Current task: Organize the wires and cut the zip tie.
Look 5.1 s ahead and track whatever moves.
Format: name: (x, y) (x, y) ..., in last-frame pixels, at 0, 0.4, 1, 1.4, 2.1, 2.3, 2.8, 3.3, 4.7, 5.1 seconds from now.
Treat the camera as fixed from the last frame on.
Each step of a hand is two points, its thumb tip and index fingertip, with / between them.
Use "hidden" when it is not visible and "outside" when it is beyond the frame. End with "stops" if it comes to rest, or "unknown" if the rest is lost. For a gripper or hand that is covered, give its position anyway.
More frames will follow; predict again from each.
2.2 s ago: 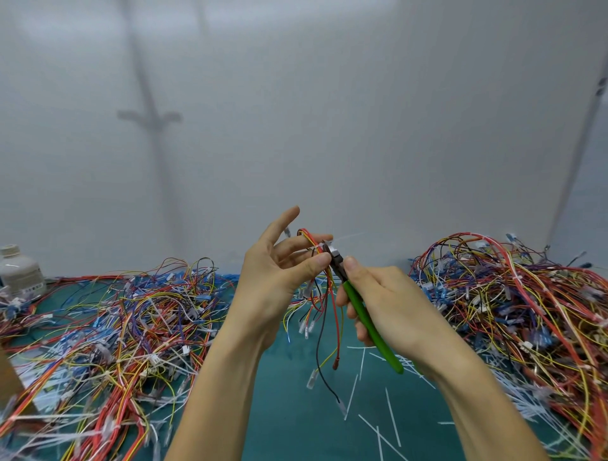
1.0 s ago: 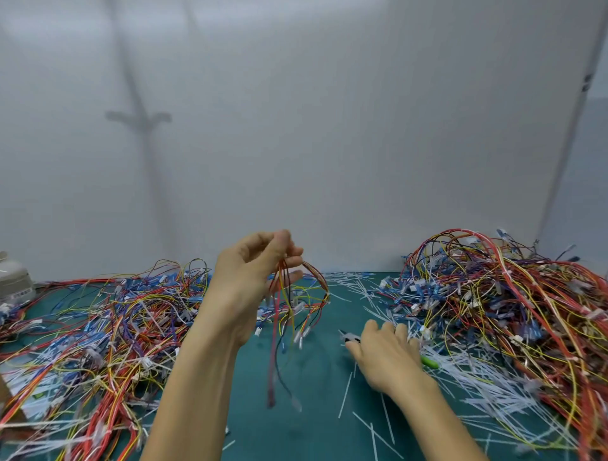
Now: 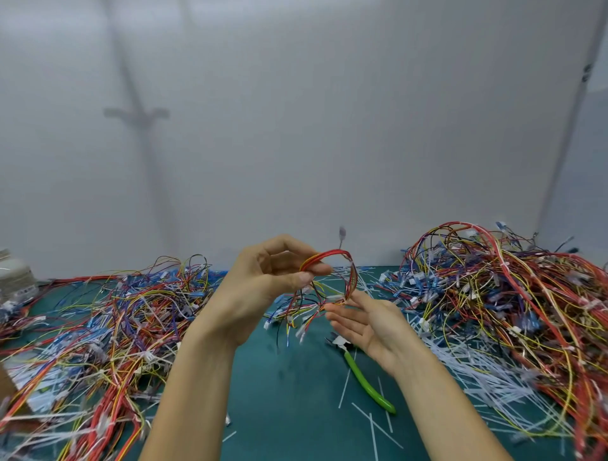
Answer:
multicolored wire bundle: (334, 259) (325, 318) (345, 278) (307, 275) (326, 277) (327, 276) (344, 280) (358, 275) (284, 252) (284, 252)
left hand: (310, 280)/(317, 261) (262, 323)/(287, 328) (292, 242)/(307, 264) (305, 247)/(310, 239) (327, 261)/(333, 240) (328, 259)/(341, 239) (279, 236)/(273, 243) (290, 285)/(293, 273) (285, 248)/(286, 215) (283, 238)/(282, 215)
right hand: (343, 290)/(335, 302) (337, 302)/(332, 283) (339, 284)/(341, 260) (304, 307)/(311, 298) (331, 254)/(329, 245) (332, 257)/(334, 246) (339, 257)/(348, 240) (355, 241)/(374, 231) (298, 314)/(299, 283) (332, 275)/(328, 274)

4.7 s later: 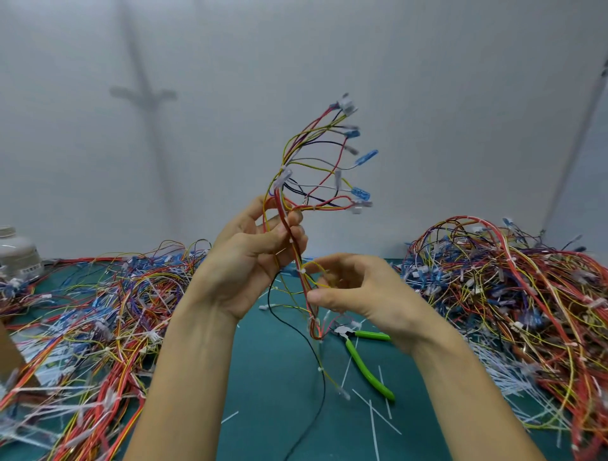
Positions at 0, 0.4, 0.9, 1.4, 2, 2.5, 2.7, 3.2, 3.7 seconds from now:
multicolored wire bundle: (293, 238) (293, 237) (298, 237) (339, 248) (369, 248) (366, 246) (362, 242) (361, 237) (345, 253)
left hand: (294, 233)/(296, 200) (291, 224)/(292, 201) (292, 219)/(294, 202) (300, 217)/(311, 218) (344, 308)/(333, 311) (342, 319)/(332, 280) (322, 285)/(329, 286) (309, 256)/(321, 239) (344, 233)/(349, 225)
right hand: (305, 299)/(306, 269) (340, 262)/(336, 261) (323, 262)/(331, 250) (335, 242)/(328, 236) (384, 216)/(373, 221) (392, 208)/(382, 212) (400, 204)/(391, 210) (403, 205)/(390, 206) (341, 234)/(328, 230)

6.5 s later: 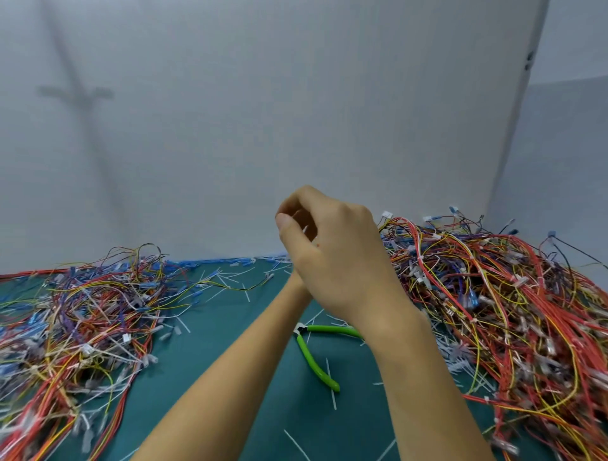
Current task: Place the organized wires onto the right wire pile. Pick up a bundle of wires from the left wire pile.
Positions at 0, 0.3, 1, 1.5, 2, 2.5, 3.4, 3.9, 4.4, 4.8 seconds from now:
multicolored wire bundle: hidden hidden hidden (107, 312) (148, 298) (255, 264) (251, 313) (240, 341) (269, 333) (273, 300)
multicolored wire bundle: hidden hidden hidden hidden hidden hidden (212, 327) (193, 329) (189, 301) (219, 317)
right hand: (278, 213)/(275, 221) (284, 222)/(282, 228) (261, 245)/(262, 254) (258, 245)/(259, 254) (262, 239)/(262, 251) (256, 245)/(245, 271) (277, 263)/(272, 269) (257, 311)/(260, 315) (276, 278)/(259, 286) (296, 231)/(280, 238)

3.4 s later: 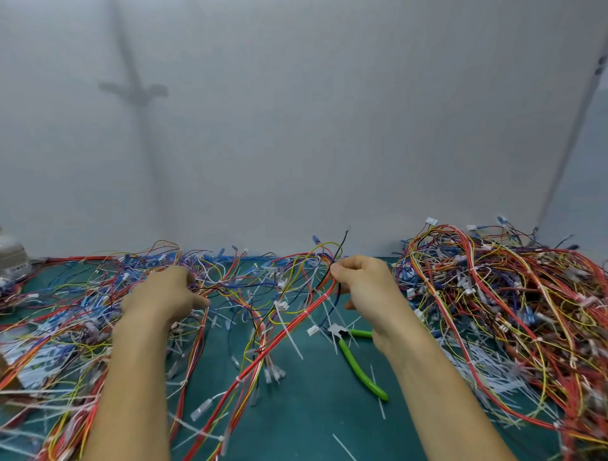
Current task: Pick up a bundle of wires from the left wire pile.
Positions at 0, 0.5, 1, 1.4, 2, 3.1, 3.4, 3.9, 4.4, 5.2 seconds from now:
multicolored wire bundle: (304, 314) (289, 341) (319, 335) (329, 302) (336, 282) (339, 291) (347, 267) (349, 279) (335, 299) (332, 337)
multicolored wire bundle: (255, 323) (240, 324) (243, 297) (265, 315) (295, 336) (239, 301) (229, 296) (257, 293) (263, 297) (284, 301)
left hand: (208, 303)/(190, 285) (214, 281)/(210, 261) (184, 222)/(185, 205) (220, 274)/(228, 275) (293, 329)/(284, 335) (236, 256)/(227, 246) (219, 246)/(211, 235) (260, 253)/(253, 230) (271, 259)/(261, 236) (293, 268)/(287, 245)
right hand: (330, 265)/(327, 271) (305, 312)/(309, 316) (327, 280)/(310, 287) (354, 234)/(340, 241) (369, 211)/(354, 213) (371, 220)/(355, 226) (401, 204)/(380, 207) (391, 208)/(371, 210) (327, 254)/(341, 242) (306, 268)/(325, 274)

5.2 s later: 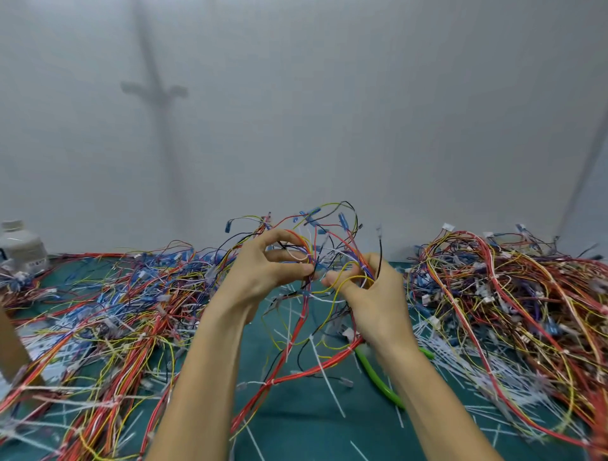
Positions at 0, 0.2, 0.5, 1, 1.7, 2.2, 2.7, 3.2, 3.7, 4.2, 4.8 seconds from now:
multicolored wire bundle: (351, 342) (354, 335) (356, 333) (386, 314) (395, 317) (408, 313) (423, 319) (433, 316) (421, 313) (416, 301) (401, 288)
multicolored wire bundle: (304, 304) (307, 304) (309, 305) (227, 304) (284, 334) (252, 317) (198, 310) (211, 303) (206, 306) (186, 302) (213, 306)
left hand: (312, 271)/(306, 247) (313, 270)/(300, 247) (314, 271)/(297, 250) (215, 262)/(205, 247) (323, 247)/(319, 219) (324, 327)/(322, 314) (224, 306)/(213, 301) (244, 289)/(240, 279) (320, 323)/(332, 299) (204, 341)/(194, 334) (295, 287)/(284, 288)
right hand: (325, 271)/(345, 278) (345, 269)/(350, 267) (347, 271)/(353, 270) (402, 245)/(399, 241) (411, 245)/(414, 237) (436, 235)/(436, 227) (467, 242)/(456, 240) (475, 237)/(465, 234) (444, 233)/(433, 227) (472, 218)/(475, 213) (418, 214)/(427, 206)

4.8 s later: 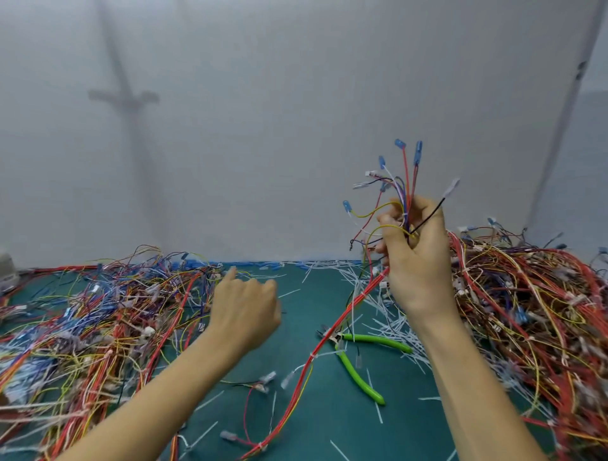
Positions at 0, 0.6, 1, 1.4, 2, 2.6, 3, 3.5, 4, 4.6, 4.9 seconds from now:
multicolored wire bundle: (372, 285) (332, 262) (329, 218) (327, 267) (355, 291) (349, 286) (349, 287) (341, 287) (343, 291) (328, 303) (318, 300)
multicolored wire bundle: (174, 318) (174, 318) (174, 318) (174, 318) (174, 318) (174, 318) (147, 310) (173, 320) stops
left hand: (273, 290)/(263, 292) (340, 248)/(348, 260) (309, 182)/(325, 189) (324, 211)/(337, 210) (355, 302)/(363, 306) (273, 279)/(271, 280) (180, 289)/(179, 290) (276, 282)/(282, 272) (302, 223)/(337, 234) (307, 256)/(321, 263) (286, 265)/(319, 248)
right hand: (385, 212)/(393, 204) (365, 222)/(382, 186) (343, 227)/(348, 219) (335, 278)/(323, 287) (357, 241)/(352, 252) (361, 239)/(361, 235) (361, 240)/(361, 236) (343, 244)/(344, 237) (346, 253)/(342, 242) (318, 271)/(310, 262) (323, 269)/(302, 260)

